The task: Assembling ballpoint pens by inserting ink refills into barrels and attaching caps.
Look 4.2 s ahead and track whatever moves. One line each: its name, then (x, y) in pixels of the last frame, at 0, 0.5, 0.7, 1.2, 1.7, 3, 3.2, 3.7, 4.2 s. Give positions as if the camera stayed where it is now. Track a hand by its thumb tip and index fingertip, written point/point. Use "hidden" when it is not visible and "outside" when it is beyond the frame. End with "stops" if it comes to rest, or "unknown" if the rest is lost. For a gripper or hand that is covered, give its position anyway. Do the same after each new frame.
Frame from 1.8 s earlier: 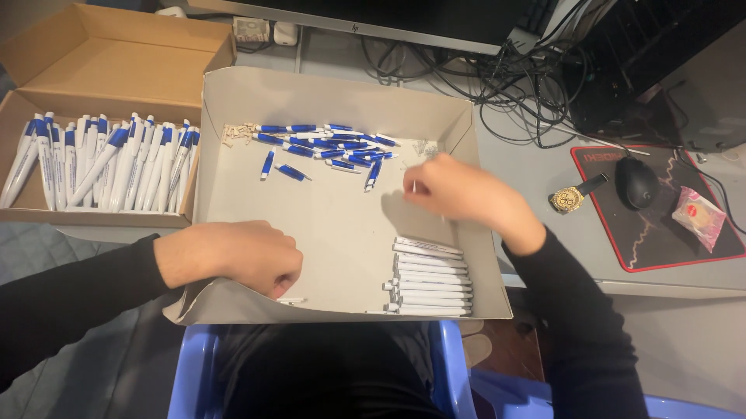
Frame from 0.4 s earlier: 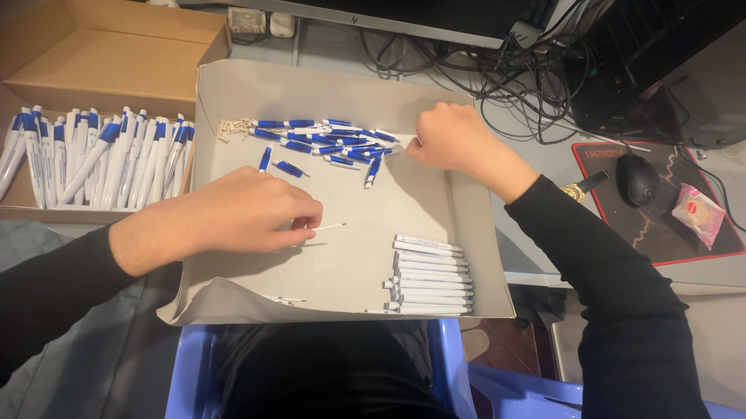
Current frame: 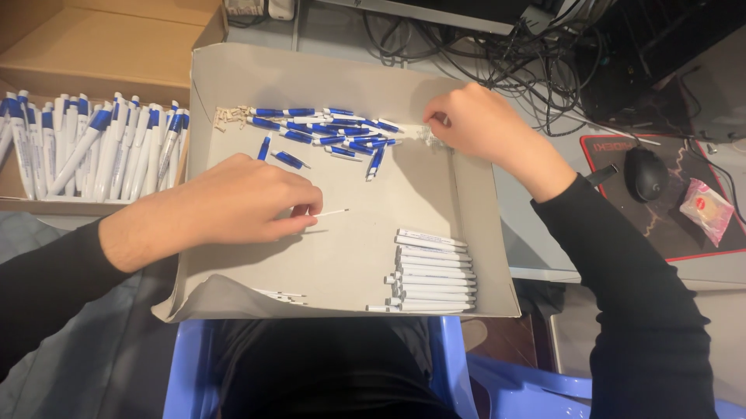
thin white ink refill: (326, 214) (327, 217) (325, 212) (334, 196) (364, 171) (369, 190) (362, 188) (348, 184) (348, 189)
small metal spring: hidden hidden hidden hidden (402, 157) (383, 185) (380, 189) (365, 186) (365, 192)
left hand: (308, 222)/(305, 225) (306, 222)/(304, 224) (305, 218)/(304, 222) (313, 201)/(310, 211) (341, 177)/(358, 182) (350, 198)/(364, 193) (344, 189)/(356, 183) (329, 183)/(335, 191) (330, 188)/(334, 194)
right hand: (438, 124)/(431, 123) (432, 127)/(440, 136) (431, 135)/(430, 141) (431, 139)/(429, 146) (417, 158)/(406, 153) (382, 184)/(381, 207) (394, 172)/(383, 200) (415, 230)/(413, 224) (416, 238)/(413, 232)

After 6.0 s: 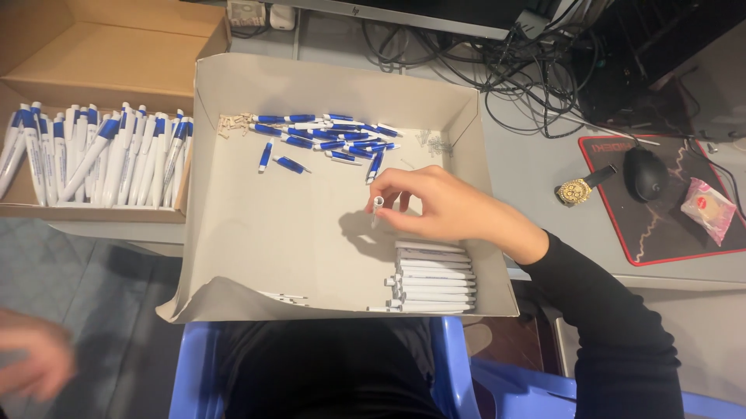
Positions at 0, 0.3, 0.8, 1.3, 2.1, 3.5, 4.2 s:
left hand: (46, 369)/(54, 382) (167, 277)/(177, 270) (236, 269)/(244, 258) (185, 290)/(199, 281) (215, 121)/(222, 111) (334, 166)/(338, 192) (344, 172)/(367, 193)

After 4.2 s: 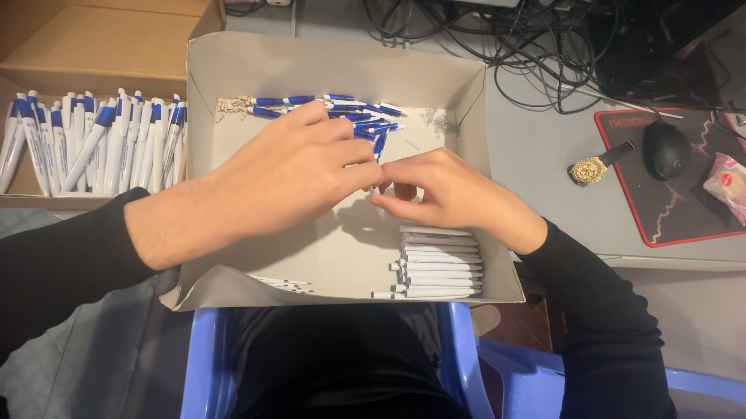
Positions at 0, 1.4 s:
left hand: (341, 154)/(365, 175) (338, 151)/(352, 143)

